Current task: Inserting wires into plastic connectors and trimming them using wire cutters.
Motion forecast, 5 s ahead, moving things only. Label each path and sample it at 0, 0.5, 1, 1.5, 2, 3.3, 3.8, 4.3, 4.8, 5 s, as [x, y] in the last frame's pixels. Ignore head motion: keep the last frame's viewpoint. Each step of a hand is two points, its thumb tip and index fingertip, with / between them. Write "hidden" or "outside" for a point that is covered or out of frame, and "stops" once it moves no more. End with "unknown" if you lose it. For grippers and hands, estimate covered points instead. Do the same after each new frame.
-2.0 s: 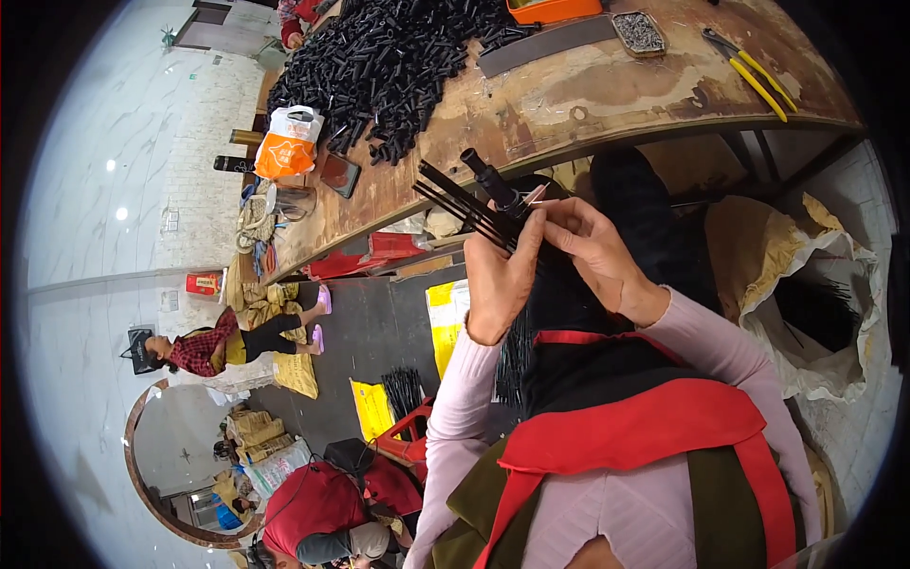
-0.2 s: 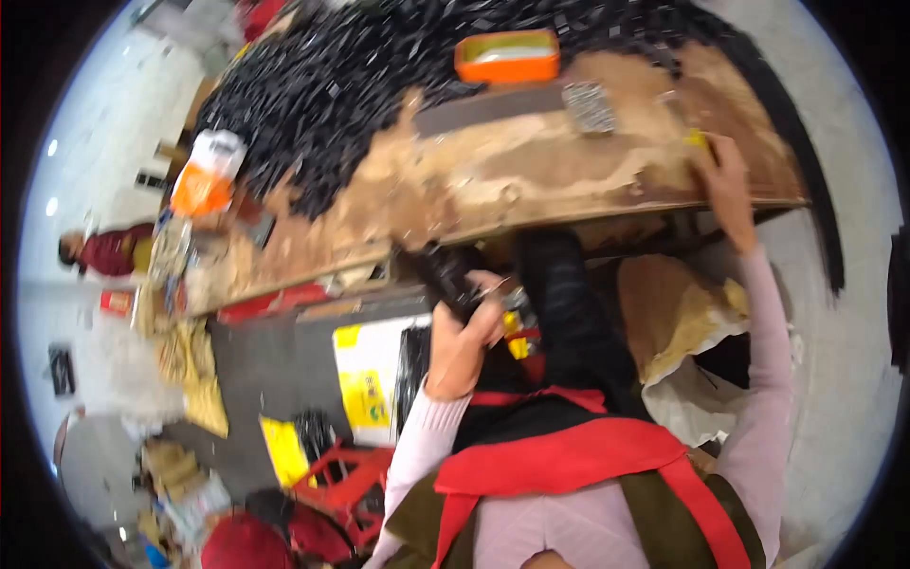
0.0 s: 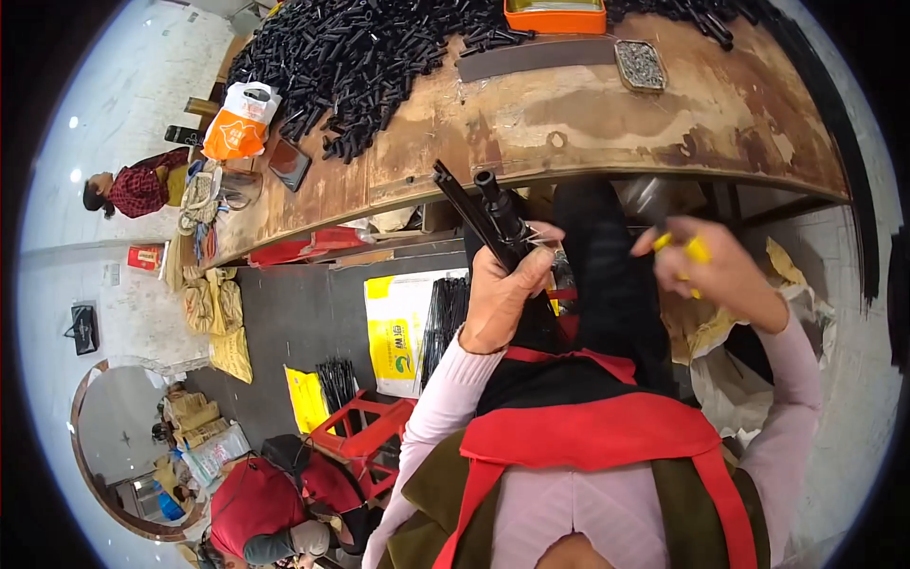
bundle of black metal ribs with plastic connectors: [503, 235] [520, 282] [528, 288] [518, 269] [519, 261] [524, 273] [536, 256] [512, 254] [523, 254] [520, 251]
yellow-handled wire cutters: [671, 235] [607, 326] [633, 324] [617, 298] [620, 301] [614, 320] [632, 298] [613, 276] [623, 261] [617, 263]
left hand: [547, 249]/[556, 232] [555, 305]/[577, 276] [574, 319]/[582, 258] [561, 291]/[578, 251] [552, 278]/[570, 228] [550, 289]/[565, 288] [562, 272]/[565, 278] [539, 266]/[542, 252] [553, 263]/[554, 261] [552, 260]/[551, 258]
right hand: [670, 250]/[656, 247] [620, 321]/[594, 281] [644, 340]/[651, 285] [650, 299]/[642, 254] [643, 312]/[653, 293] [609, 314]/[638, 343] [618, 295]/[666, 304] [634, 276]/[594, 225] [636, 251]/[604, 197] [633, 248]/[604, 195]

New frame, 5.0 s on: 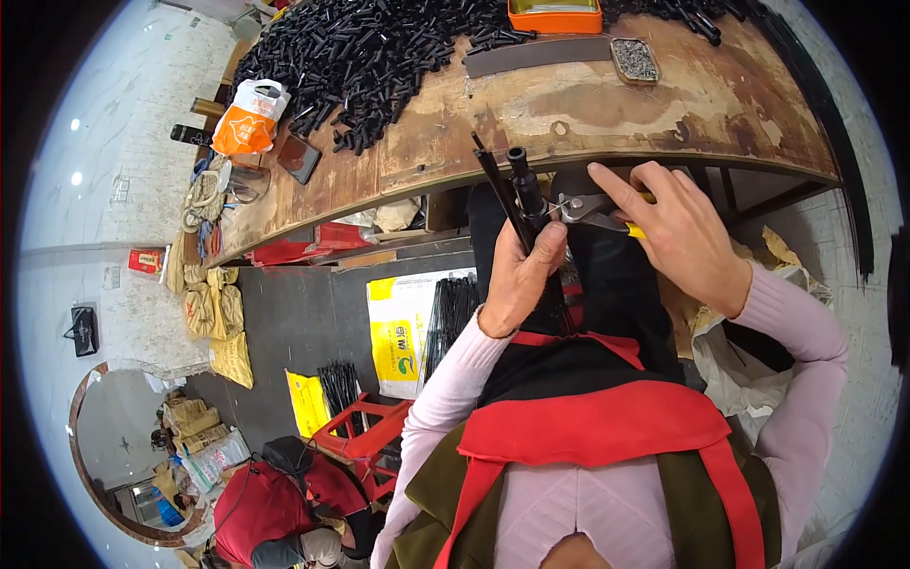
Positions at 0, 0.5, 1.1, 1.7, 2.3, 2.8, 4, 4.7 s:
bundle of black metal ribs with plastic connectors: [529, 222] [524, 217] [536, 219] [532, 228] [538, 235] [528, 229] [513, 247] [518, 243]
yellow-handled wire cutters: [620, 216] [616, 210] [627, 216] [632, 237] [636, 263] [629, 261] [587, 274] [608, 271]
left hand: [559, 227]/[558, 228] [557, 222]/[552, 224] [574, 232]/[567, 233] [568, 236]/[562, 192] [563, 245]/[575, 207] [551, 235]/[570, 209] [478, 225]/[554, 233] [486, 223]/[543, 240]
right hand: [632, 216]/[602, 166] [629, 209]/[599, 163] [638, 247]/[626, 195] [646, 268]/[634, 224] [644, 301]/[630, 262] [641, 300]/[626, 269] [583, 291]/[583, 298] [605, 280]/[618, 315]

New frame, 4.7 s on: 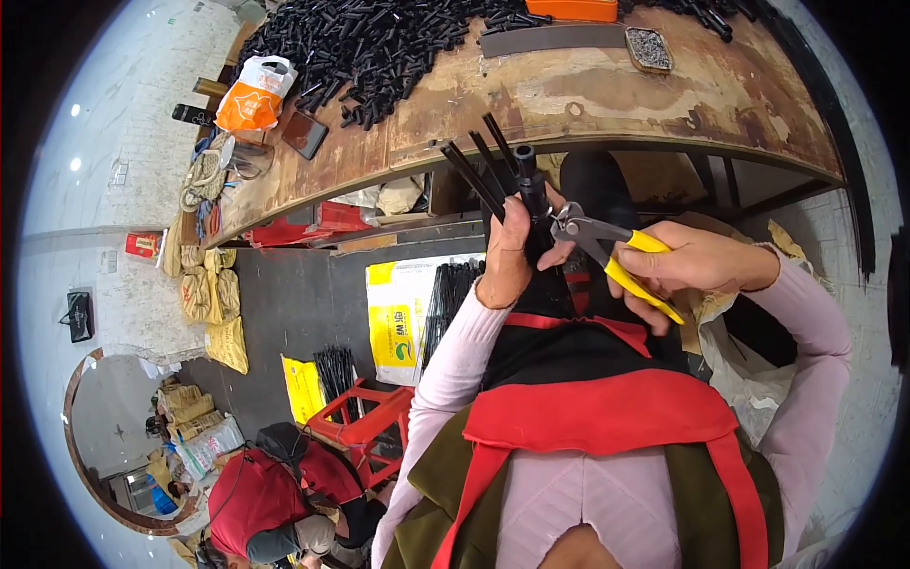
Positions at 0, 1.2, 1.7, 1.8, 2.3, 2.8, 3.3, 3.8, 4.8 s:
bundle of black metal ribs with plastic connectors: [532, 220] [434, 220] [491, 206] [515, 208] [529, 221] [530, 220] [538, 220] [538, 215] [543, 221]
yellow-handled wire cutters: [621, 252] [669, 44] [614, 119] [588, 145] [600, 163] [623, 179] [627, 188] [625, 219] [646, 239]
left hand: [501, 198]/[556, 220] [385, 203]/[457, 174] [449, 181]/[515, 184] [481, 182]/[539, 185] [506, 198]/[560, 175] [504, 196]/[562, 180] [518, 197]/[572, 186] [530, 202]/[572, 183] [522, 203]/[574, 213]
right hand: [619, 260]/[630, 296] [661, 50]/[660, 36] [589, 133]/[590, 138] [563, 171]/[564, 181] [562, 193]/[547, 192] [569, 210]/[572, 201] [576, 211]/[581, 205] [576, 220]/[578, 205] [626, 245]/[628, 252]

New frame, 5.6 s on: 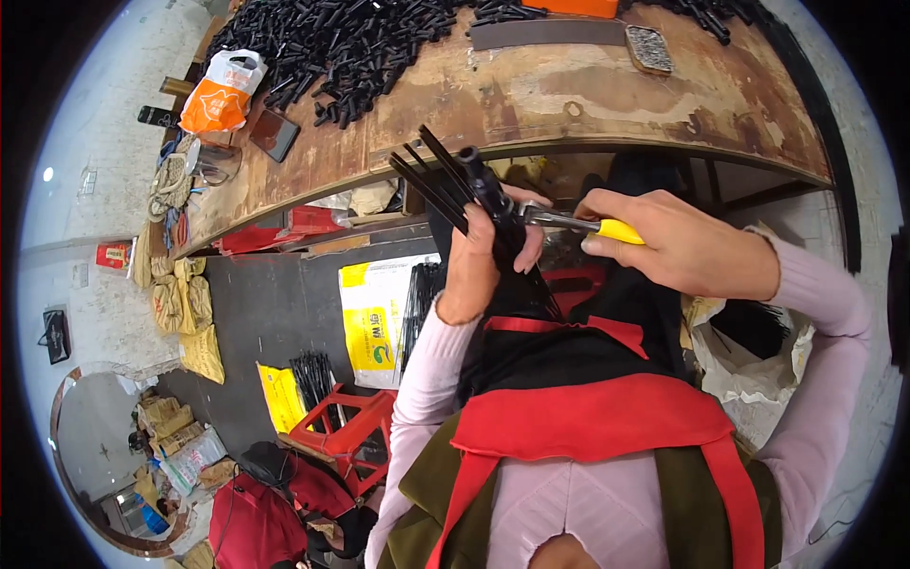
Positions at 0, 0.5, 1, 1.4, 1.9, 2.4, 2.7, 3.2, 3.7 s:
bundle of black metal ribs with plastic connectors: [502, 228] [412, 236] [448, 215] [603, 244] [619, 245] [589, 258] [593, 262] [598, 267] [599, 278]
yellow-handled wire cutters: [600, 228] [580, 253] [663, 101] [677, 115] stops
left hand: [463, 206]/[539, 204] [360, 224]/[425, 194] [385, 191]/[465, 178] [350, 209]/[367, 177] [542, 238]/[578, 256] [592, 240]/[583, 211] [592, 237]/[572, 234] [589, 252]/[589, 235] [601, 275]/[605, 259]
right hand: [599, 250]/[597, 234] [578, 265]/[569, 262] [654, 154]/[647, 110] [683, 298]/[676, 204] [665, 284]/[685, 238] [602, 247]/[599, 216] [597, 245]/[613, 225] [614, 255]/[621, 233] [625, 272]/[655, 244]

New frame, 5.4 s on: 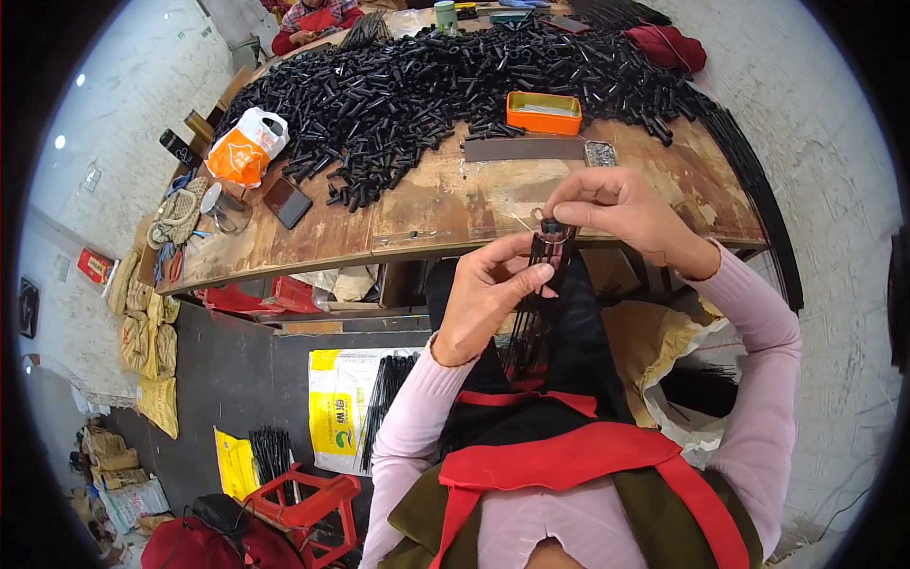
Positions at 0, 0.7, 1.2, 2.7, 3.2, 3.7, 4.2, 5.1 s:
bundle of black metal ribs with plastic connectors: [540, 277] [558, 295] [614, 289] [507, 268] [500, 271] [490, 264] [551, 255] [540, 318]
yellow-handled wire cutters: [619, 211] [619, 211] [619, 211] [619, 211] [619, 211] [619, 211] [614, 212] [607, 295]
left hand: [550, 268]/[552, 244] [577, 278]/[576, 257] [613, 275]/[616, 271] [507, 235]/[495, 208] [497, 234]/[496, 205] [495, 233]/[492, 199] [571, 248]/[565, 235] [568, 303]/[564, 263]
right hand: [560, 216]/[550, 213] [591, 263]/[596, 245] [641, 275]/[644, 253] [507, 282]/[506, 275] [496, 282]/[498, 274] [536, 277]/[544, 270] [624, 234]/[627, 204] [622, 290]/[601, 250]

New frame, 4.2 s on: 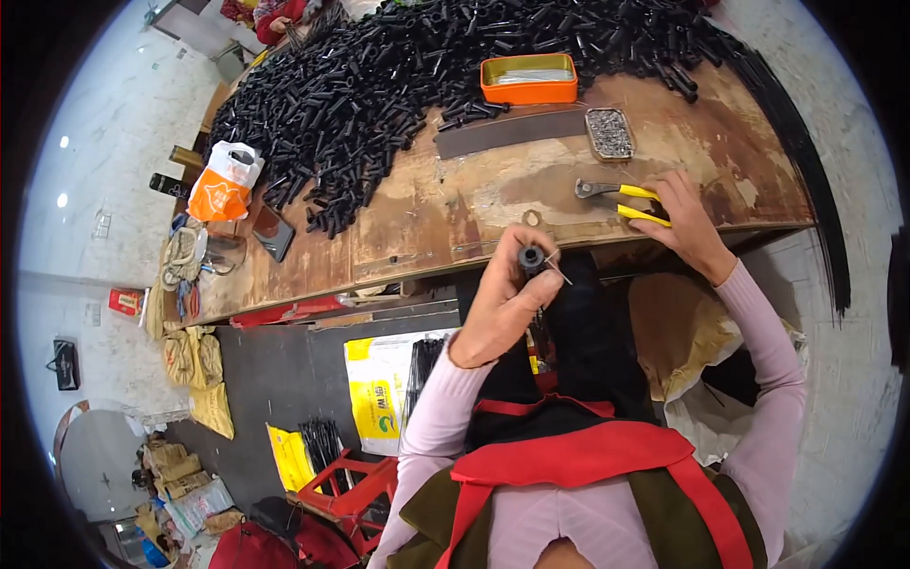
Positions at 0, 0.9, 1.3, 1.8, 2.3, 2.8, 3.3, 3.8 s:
bundle of black metal ribs with plastic connectors: [536, 292] [515, 385] [520, 400] [511, 390] [503, 360] [513, 372] [514, 357] [476, 364]
yellow-handled wire cutters: [628, 201] [603, 387] [606, 440] [591, 424] [587, 391] [590, 388] [588, 386] [597, 139]
left hand: [560, 284]/[555, 260] [542, 379]/[548, 312] [553, 416]/[564, 356] [534, 402]/[553, 341] [525, 360]/[540, 306] [531, 373]/[543, 327] [529, 348]/[527, 331] [478, 355]/[501, 300]
right hand: [642, 226]/[645, 189] [628, 327]/[593, 296] [609, 426]/[612, 372] [621, 400]/[611, 357] [621, 361]/[620, 320] [604, 373]/[598, 335] [583, 373]/[601, 361] [623, 139]/[612, 129]

